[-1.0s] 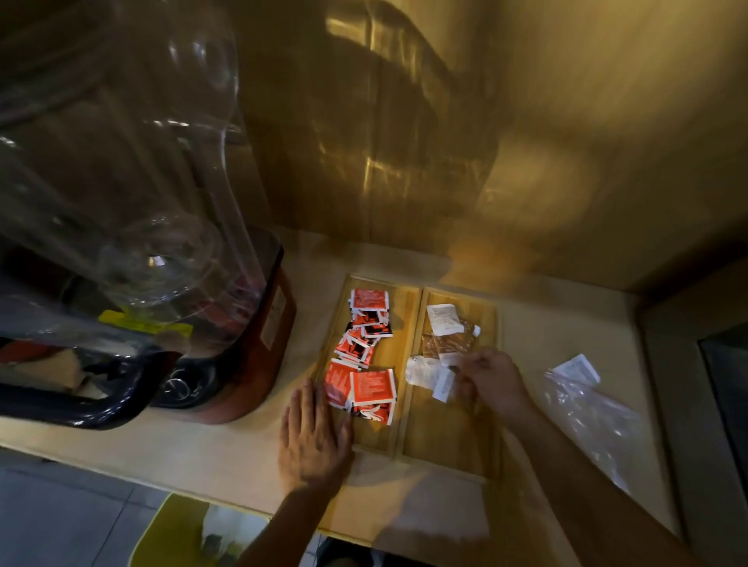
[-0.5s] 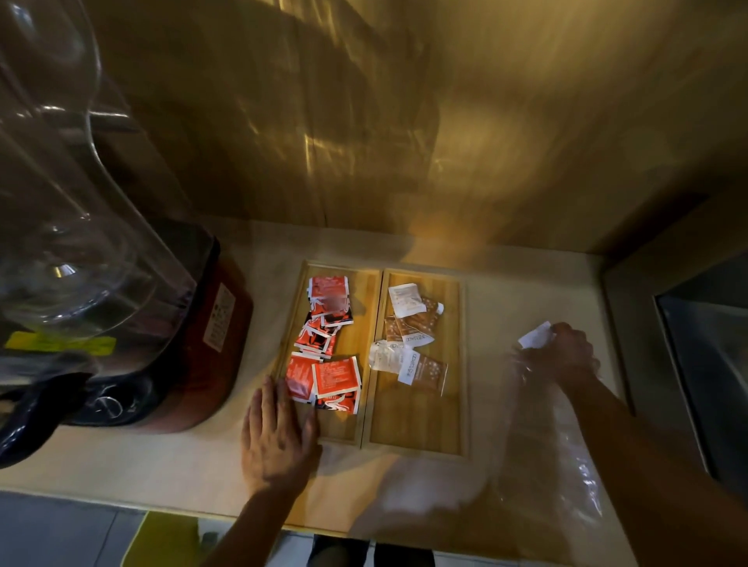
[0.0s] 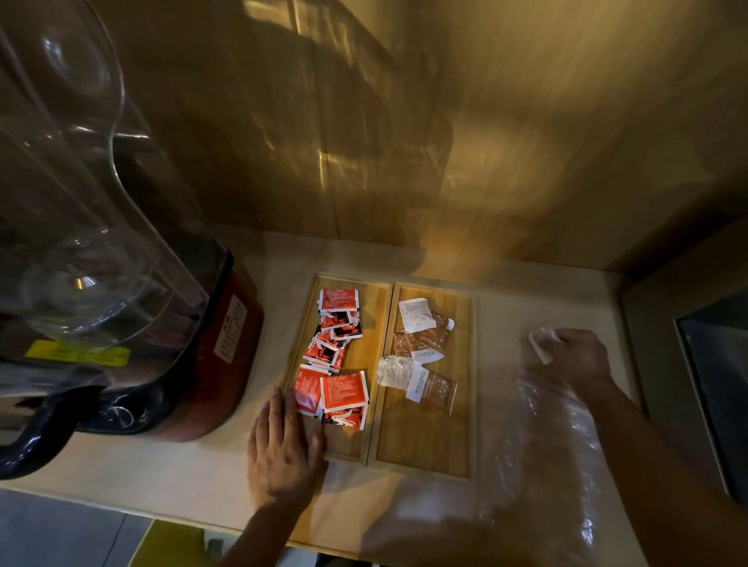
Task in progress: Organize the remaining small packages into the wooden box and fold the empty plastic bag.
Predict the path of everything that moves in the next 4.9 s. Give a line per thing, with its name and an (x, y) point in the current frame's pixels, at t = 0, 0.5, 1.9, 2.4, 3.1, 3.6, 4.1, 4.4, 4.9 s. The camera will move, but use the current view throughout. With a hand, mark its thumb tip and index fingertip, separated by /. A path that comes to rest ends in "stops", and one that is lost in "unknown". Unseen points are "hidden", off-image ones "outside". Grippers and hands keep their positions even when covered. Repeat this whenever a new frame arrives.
clear brown packet with white label: (546, 344) (448, 321) (404, 371) stops
clear plastic zip bag: (545, 465) (545, 465) (545, 465) (626, 503) (648, 499) (673, 484) (680, 528) (700, 536) outside
left hand: (320, 425)/(285, 389) (320, 419)/(287, 396) (394, 397)/(368, 361) (530, 440)/(515, 388) (548, 420)/(537, 419) (533, 400)/(538, 409) (511, 413)/(518, 422) (491, 390)/(509, 400) (485, 370)/(512, 388)
right hand: (534, 331)/(536, 344) (457, 349)/(446, 324) (489, 389)/(496, 387) (609, 470)/(612, 480) (591, 450)/(598, 462) (599, 443)/(592, 441) (585, 444)/(570, 429) (597, 449)/(579, 427) (608, 466)/(594, 469)

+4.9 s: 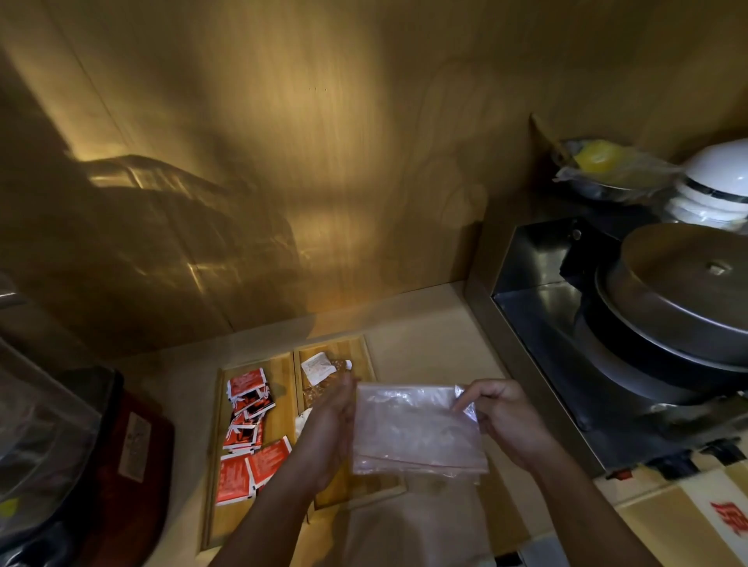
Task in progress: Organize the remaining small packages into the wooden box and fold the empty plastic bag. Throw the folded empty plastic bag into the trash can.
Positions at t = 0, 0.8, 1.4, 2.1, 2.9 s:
clear plastic zip bag: (417, 428) (373, 398) (304, 416) outside outside
left hand: (356, 376)/(383, 382) (355, 413)/(351, 392) (269, 447)/(263, 449) outside outside
right hand: (471, 411)/(452, 413) (414, 414)/(411, 397) (350, 413)/(345, 405) outside outside

